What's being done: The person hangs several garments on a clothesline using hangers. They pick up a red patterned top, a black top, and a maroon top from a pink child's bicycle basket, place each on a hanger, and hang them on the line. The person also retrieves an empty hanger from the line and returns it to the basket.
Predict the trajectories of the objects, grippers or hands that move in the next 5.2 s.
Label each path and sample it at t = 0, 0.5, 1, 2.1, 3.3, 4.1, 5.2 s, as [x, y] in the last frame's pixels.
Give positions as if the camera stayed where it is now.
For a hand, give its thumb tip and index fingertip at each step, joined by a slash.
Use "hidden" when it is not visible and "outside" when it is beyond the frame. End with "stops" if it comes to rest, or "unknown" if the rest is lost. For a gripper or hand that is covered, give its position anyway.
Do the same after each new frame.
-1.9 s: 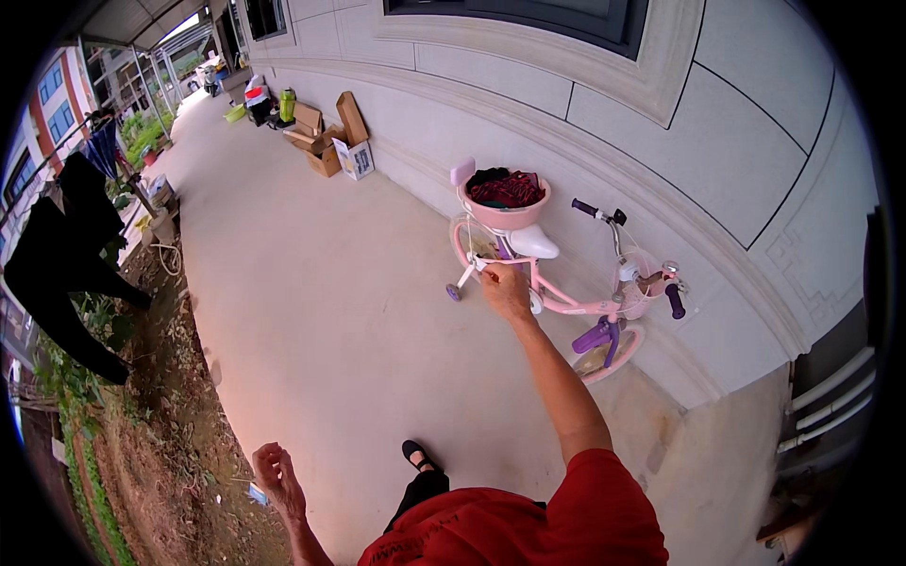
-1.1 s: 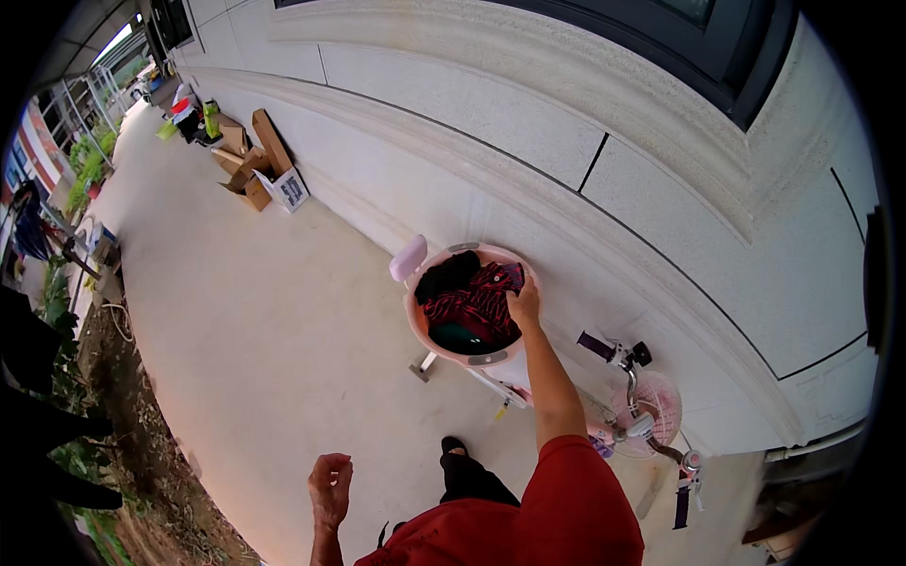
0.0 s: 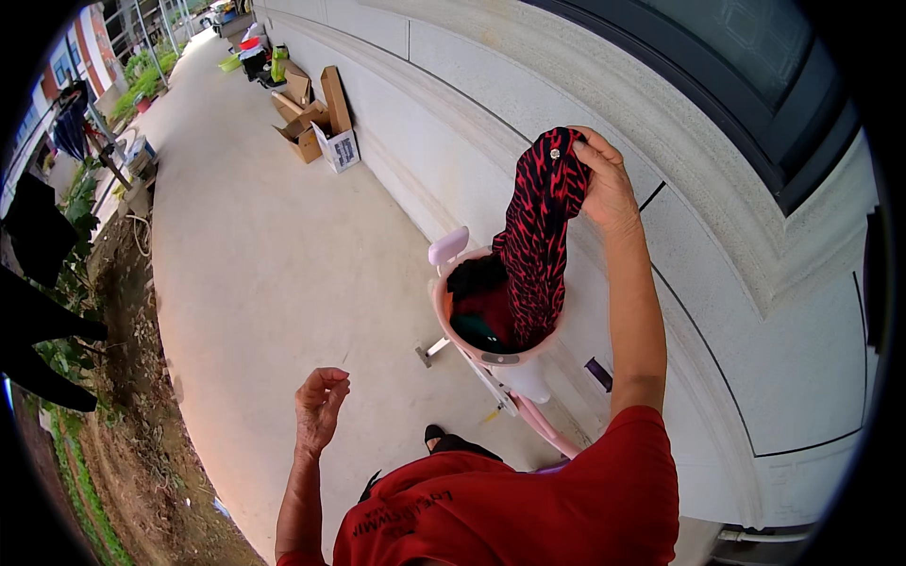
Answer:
red and black patterned garment: [539, 233] [396, 170] [166, 489] [119, 536] [92, 484] [115, 529] [144, 553]
left hand: [344, 384]/[345, 381] [339, 278]/[325, 216] [111, 446]/[127, 429] [111, 543]/[104, 543] [124, 519]/[121, 518] [132, 548]/[132, 543] [153, 558]/[160, 557]
right hand: [576, 145]/[564, 131] outside [96, 297]/[71, 306] [108, 415]/[99, 411] [104, 414]/[102, 407] [105, 460]/[103, 454] [137, 485]/[140, 484]

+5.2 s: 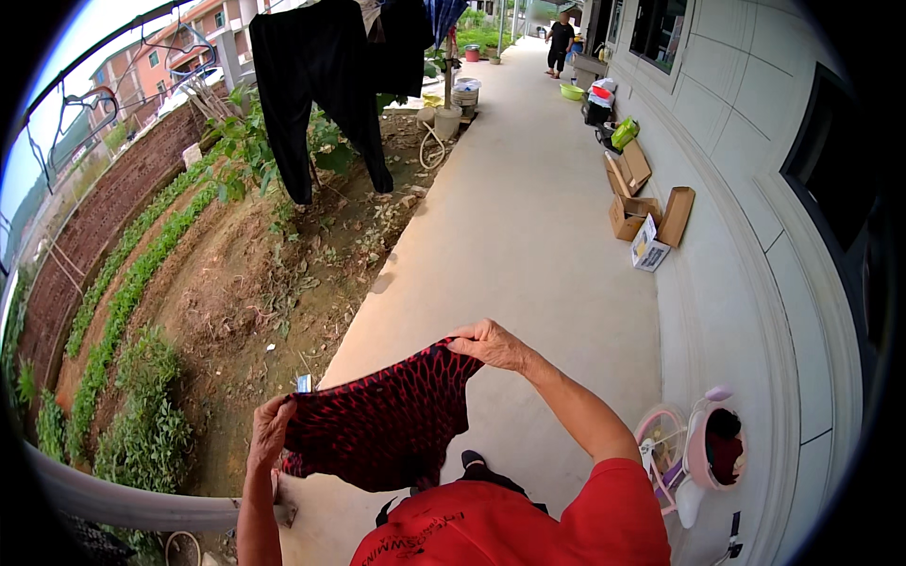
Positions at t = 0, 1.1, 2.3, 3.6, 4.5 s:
red and black patterned garment: [382, 422] [390, 427] [422, 473] outside [190, 494]
left hand: [300, 401]/[308, 409] [306, 437]/[298, 436] [340, 505]/[337, 493] outside [179, 485]/[185, 480]
right hand: [451, 351]/[442, 351] [442, 376]/[427, 378] [467, 434]/[455, 437] outside [93, 413]/[73, 402]

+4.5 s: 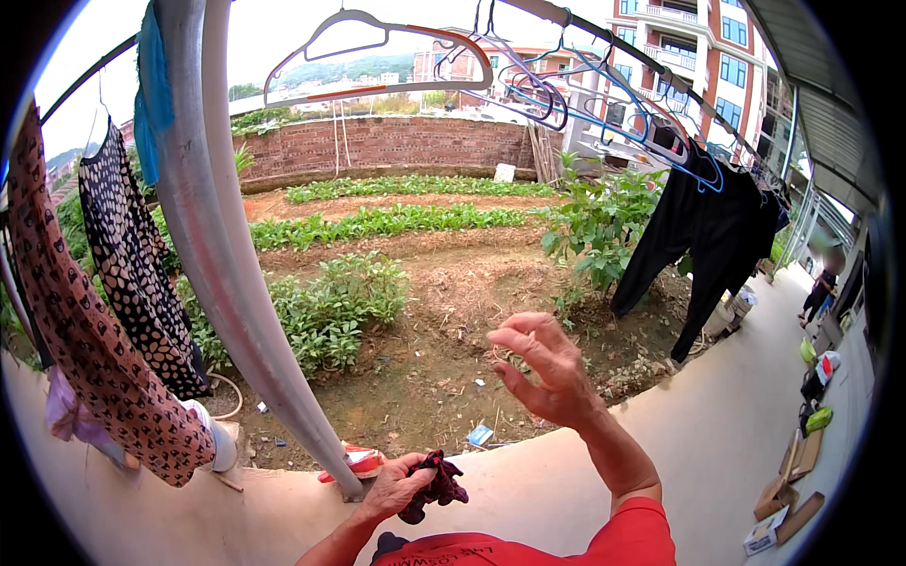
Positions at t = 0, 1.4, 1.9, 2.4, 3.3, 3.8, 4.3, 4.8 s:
red and black patterned garment: [435, 484] [433, 454] [460, 456] [455, 456] [430, 477] [388, 473] [398, 466] [484, 430]
blue wire hanger: [658, 139] [691, 154] stops
purple wire hanger: [512, 82] [512, 82] [512, 82] [506, 63] [497, 62] [487, 78] stops
left hand: [435, 469]/[440, 468] [428, 430]/[432, 428] [455, 431]/[458, 428] [448, 431]/[453, 428] [425, 452]/[430, 451] [408, 458]/[415, 461] [417, 449]/[421, 452] [484, 413]/[487, 415]
right hand: [499, 372]/[495, 341] [727, 183]/[723, 184] [587, 97]/[597, 81] [519, 98]/[527, 89] [525, 83]/[527, 83] [538, 79]/[541, 88] [605, 54]/[619, 59] [740, 179]/[741, 183]

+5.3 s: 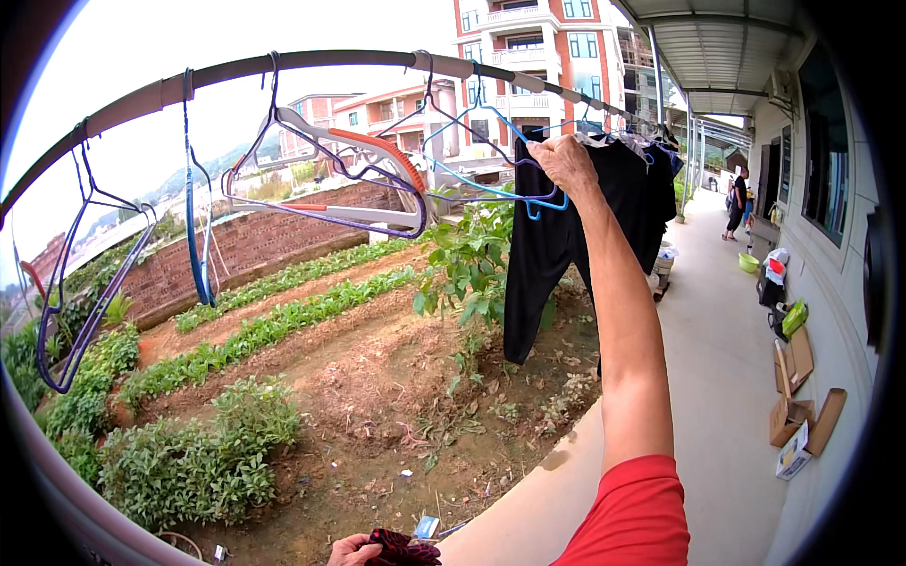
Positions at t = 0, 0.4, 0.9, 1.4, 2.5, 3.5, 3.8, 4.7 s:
red and black patterned garment: [402, 550] [424, 529] [426, 530] [440, 536] outside outside outside outside
blue wire hanger: [493, 158] [499, 143] [548, 153] [598, 423] [408, 521] outside [379, 565] outside
left hand: [379, 545]/[385, 542] [406, 524]/[413, 520] [417, 520]/[424, 518] [433, 518]/[437, 519] [312, 553]/[308, 541] outside outside outside
right hand: [532, 147]/[538, 156] [542, 133]/[543, 143] [597, 159]/[597, 167] [611, 408]/[613, 401] outside/[468, 553] outside outside outside

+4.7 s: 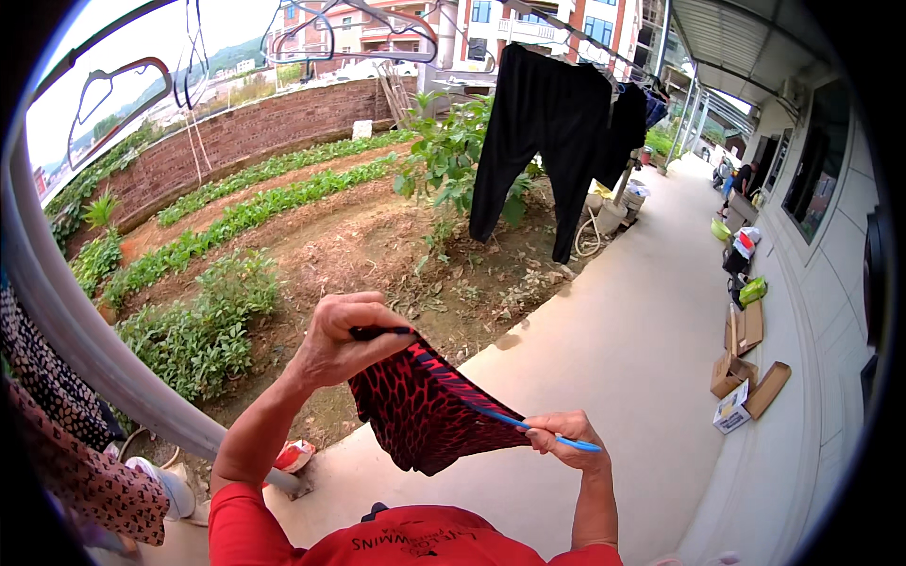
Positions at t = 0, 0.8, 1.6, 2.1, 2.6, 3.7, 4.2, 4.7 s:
red and black patterned garment: [425, 410] [524, 428] [426, 402] [465, 426] [439, 429] [305, 374] [290, 381] [296, 365]
blue wire hanger: [481, 408] [533, 372] [414, 353] [481, 368] [439, 380] [296, 341] [264, 344] [251, 289]
white and orange plastic hanger: [116, 106] [116, 106] [116, 106] [116, 106] [116, 106] [119, 105] [126, 92] [178, 280]
left hand: [402, 345]/[400, 336] [458, 362]/[458, 349] [340, 350]/[336, 343] [387, 363]/[383, 348] [369, 392]/[360, 384] [150, 56]/[98, 92] [128, 54]/[126, 61] [174, 265]/[175, 260]
right hand: [533, 431]/[525, 428] [635, 398]/[620, 346] [535, 397]/[543, 378] [578, 402]/[570, 389] [538, 399]/[528, 391] [373, 399]/[367, 389] [333, 389]/[326, 379] [308, 348]/[307, 341]

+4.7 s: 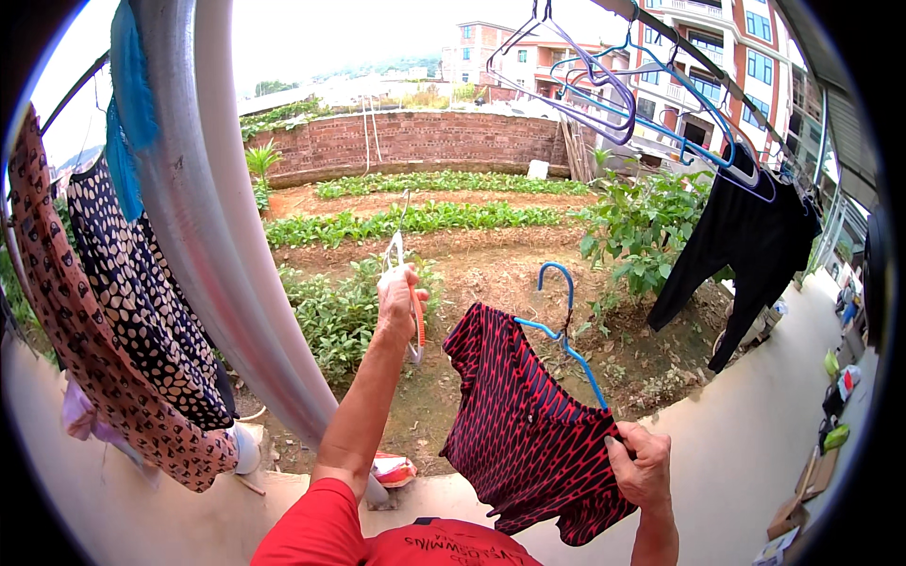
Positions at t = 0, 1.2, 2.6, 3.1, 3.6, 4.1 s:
red and black patterned garment: [531, 432] [376, 174] [393, 284] [393, 284] hidden hidden
blue wire hanger: [552, 357] outside hidden hidden hidden hidden
white and orange plastic hanger: [405, 290] [425, 528] [623, 537] outside outside hidden
left hand: [413, 275]/[411, 268] [463, 503]/[469, 498] [596, 502]/[615, 511] [679, 517]/[679, 521] [720, 555]/outside outside
right hand: [609, 440]/[610, 433] [374, 26]/[382, 24] [654, 516]/[647, 507] outside unknown

